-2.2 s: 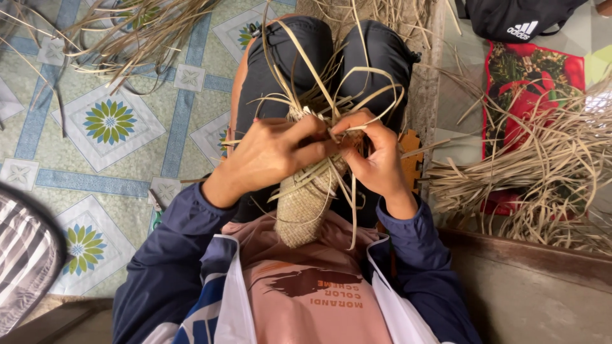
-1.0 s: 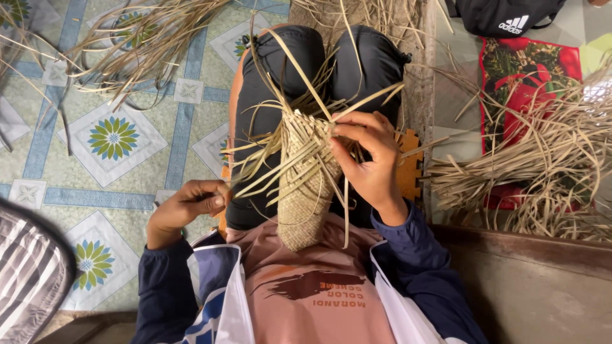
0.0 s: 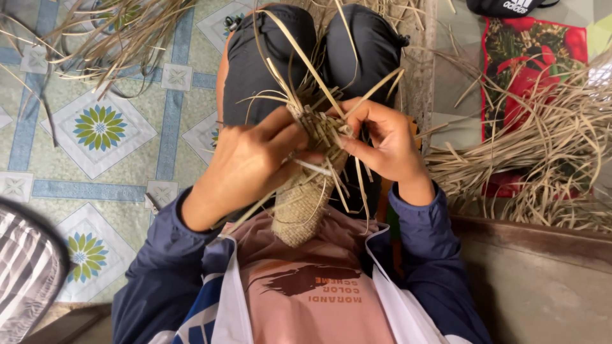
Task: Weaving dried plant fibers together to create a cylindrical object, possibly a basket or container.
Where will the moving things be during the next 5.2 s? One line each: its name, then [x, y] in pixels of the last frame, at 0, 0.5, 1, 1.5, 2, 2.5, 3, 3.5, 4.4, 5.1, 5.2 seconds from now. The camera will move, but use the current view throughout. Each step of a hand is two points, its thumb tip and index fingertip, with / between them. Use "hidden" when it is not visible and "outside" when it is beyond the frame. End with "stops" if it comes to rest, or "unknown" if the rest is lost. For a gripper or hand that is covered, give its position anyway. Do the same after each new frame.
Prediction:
woven fiber basket: [306, 176] [306, 175] [305, 175] [305, 175] [305, 175] [295, 191] [296, 188] [296, 185] [304, 172] [305, 179] [302, 182]
thin metal weaving tool with pink handle: [308, 165] [274, 171] [245, 172] [233, 173] [228, 167] [245, 156] [268, 142] [287, 116] [229, 112] [237, 109] [234, 110]
left hand: [309, 154]/[298, 145] [287, 167]/[280, 170] [274, 172]/[268, 180] [259, 173]/[254, 185] [256, 167]/[249, 174] [307, 165]/[307, 146] [302, 144]/[301, 139] [322, 133]/[311, 109] [306, 140]/[305, 136] [315, 122]/[305, 149] [312, 119]/[304, 149]
right hand: [338, 144]/[352, 140] [337, 134]/[356, 131] [334, 127]/[321, 123] [328, 133]/[325, 129] [326, 137]/[325, 122] [327, 160]/[324, 139] [329, 139]/[345, 91] [334, 136]/[360, 105] [331, 135]/[349, 115] [331, 116]/[339, 118] [329, 118]/[340, 118]

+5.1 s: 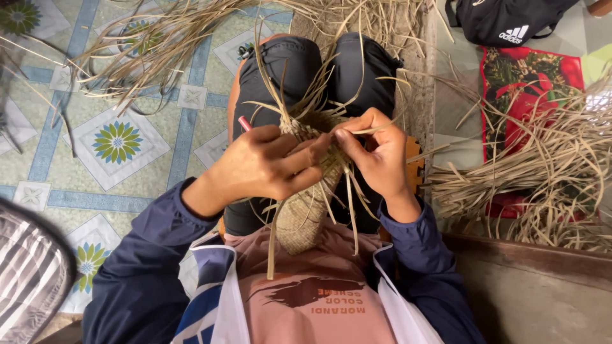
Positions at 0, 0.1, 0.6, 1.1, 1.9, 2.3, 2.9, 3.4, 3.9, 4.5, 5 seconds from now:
woven fiber basket: [308, 193] [305, 196] [309, 185] [311, 189] [313, 190] [312, 190] [312, 190] [309, 195] [299, 217] [314, 209] [340, 203]
thin metal weaving tool with pink handle: [247, 126] [244, 127] hidden hidden hidden hidden hidden hidden [232, 190] [240, 179] [209, 207]
left hand: [319, 140]/[309, 165] [317, 137]/[308, 165] [308, 130]/[296, 145] [306, 170]/[286, 137] [297, 167]/[314, 155] [306, 151]/[324, 152] [308, 153]/[327, 152] [305, 162]/[323, 163] [324, 179]/[326, 162] [330, 182]/[327, 168] [299, 236]/[298, 226]
right hand: [335, 134]/[342, 136] [332, 136]/[343, 136] [335, 140]/[348, 126] [339, 139]/[339, 133] [340, 147]/[347, 136] [346, 146]/[357, 123] [345, 149]/[352, 144] [339, 160]/[345, 157] [337, 170]/[339, 156] [362, 175]/[367, 172] [362, 193]/[354, 163]

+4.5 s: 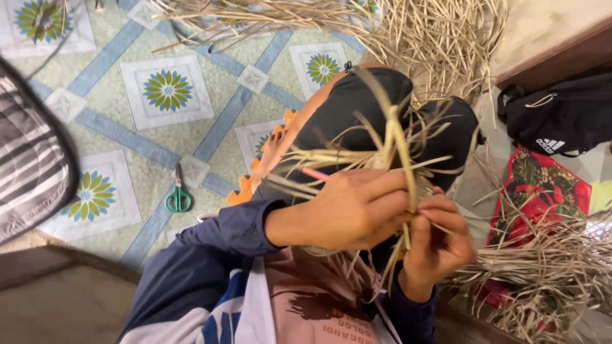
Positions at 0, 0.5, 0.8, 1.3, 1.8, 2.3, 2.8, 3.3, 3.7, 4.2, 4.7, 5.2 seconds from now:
woven fiber basket: [368, 229] [393, 234] [394, 239] [388, 212] [381, 222] [402, 208] [408, 191] [389, 209] [372, 205] [372, 205] [369, 203] [365, 201]
thin metal weaving tool with pink handle: [320, 176] [292, 192] [295, 198] [332, 160] [349, 159] [352, 153] hidden hidden hidden hidden hidden hidden
left hand: [407, 213]/[414, 201] [373, 253]/[379, 243] [373, 260]/[380, 253] [427, 196]/[422, 189] [430, 192]/[427, 187] [437, 221]/[449, 165] [440, 213]/[434, 206] [398, 181]/[398, 179] [372, 172]/[396, 174] [366, 166]/[398, 171] [360, 166]/[398, 171] [349, 156]/[379, 156]
right hand: [419, 216]/[423, 216] [398, 230]/[403, 201] [471, 213]/[494, 207] [525, 276]/[562, 282] [445, 171]/[455, 171] [486, 160]/[486, 161] [453, 218]/[443, 205] [446, 203]/[444, 205] [429, 191]/[431, 199] [433, 185]/[432, 190] [430, 185]/[430, 189] [427, 174]/[430, 178]

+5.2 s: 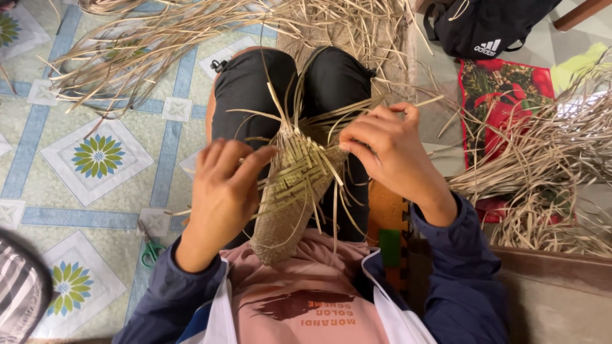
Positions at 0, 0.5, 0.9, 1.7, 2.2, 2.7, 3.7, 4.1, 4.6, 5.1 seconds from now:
woven fiber basket: [295, 193] [294, 199] [295, 199] [290, 194] [290, 196] [289, 200] [295, 206] [291, 217] [307, 246] [291, 196]
thin metal weaving tool with pink handle: hidden hidden [294, 169] hidden hidden hidden [288, 282] [264, 300] [260, 311] hidden
left hand: [251, 161]/[277, 148] [312, 163]/[304, 152] [313, 165]/[306, 152] [270, 209]/[264, 202] [244, 215]/[238, 214] [228, 233]/[232, 226] [295, 249]/[297, 238] [276, 270]/[290, 258] [285, 296]/[290, 288] [283, 241]/[289, 224]
right hand: [341, 141]/[343, 144] [332, 134]/[334, 137] [324, 142]/[327, 143] [323, 167]/[329, 150] [339, 144]/[342, 146] [330, 166]/[329, 163] [314, 238]/[316, 241] [343, 311]/[325, 236] [378, 252]/[318, 191] [424, 178]/[481, 111]

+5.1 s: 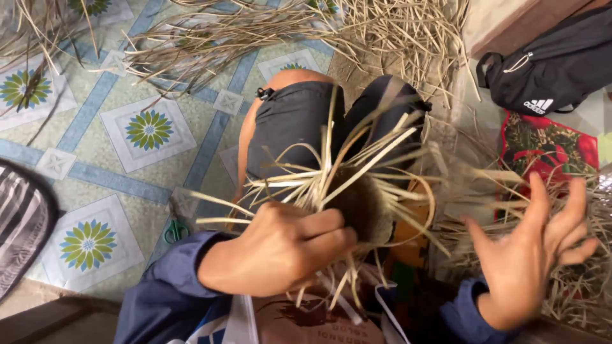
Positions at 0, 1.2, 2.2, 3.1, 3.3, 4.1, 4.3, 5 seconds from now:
woven fiber basket: [352, 212] [349, 218] [337, 224] [328, 227] [328, 228] [327, 227] [324, 229] [350, 210]
thin metal weaving tool with pink handle: hidden hidden [355, 200] [348, 184] [347, 186] [349, 194] [351, 196] hidden
left hand: [335, 251]/[347, 237] [341, 200]/[357, 205] [349, 203]/[360, 191] [354, 192]/[370, 173] [353, 190]/[367, 184] [355, 198]/[361, 194] [358, 204]/[361, 193] [350, 237]/[357, 226]
right hand: [461, 227]/[532, 177] [393, 205]/[397, 206] [380, 193]/[379, 184] [368, 208]/[361, 221] [369, 208]/[365, 224] [376, 212]/[371, 221] [375, 209]/[382, 203] [366, 226]/[372, 231]

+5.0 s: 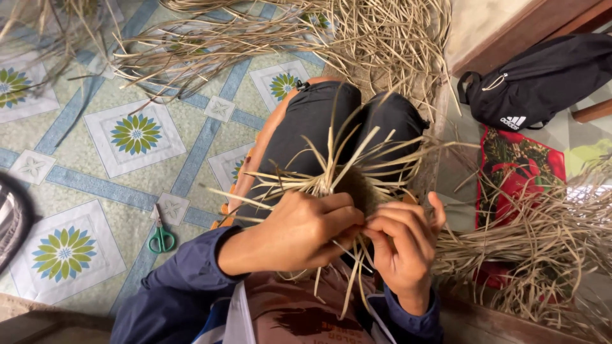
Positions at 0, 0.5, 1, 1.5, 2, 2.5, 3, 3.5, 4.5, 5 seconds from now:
woven fiber basket: [346, 205] [352, 203] [351, 207] [388, 186] [344, 222] [176, 177] [332, 191] [414, 196] [346, 210] [352, 211]
thin metal weaving tool with pink handle: hidden hidden hidden hidden hidden hidden hidden hidden [341, 177] [329, 190]
left hand: [348, 232]/[354, 221] [356, 232]/[359, 221] [345, 249]/[358, 230] [383, 107]/[382, 112] [327, 172]/[327, 168] outside [303, 174]/[310, 168] [407, 238]/[424, 223] [344, 183]/[346, 178] [340, 208]/[344, 204]
right hand: [361, 221]/[367, 226] [364, 225]/[367, 230] [365, 234]/[369, 242] [426, 270]/[427, 263] [467, 309]/[462, 303] [495, 271]/[487, 262] [506, 182]/[495, 172] outside/[507, 290] [382, 181]/[383, 180] [380, 181]/[379, 178]

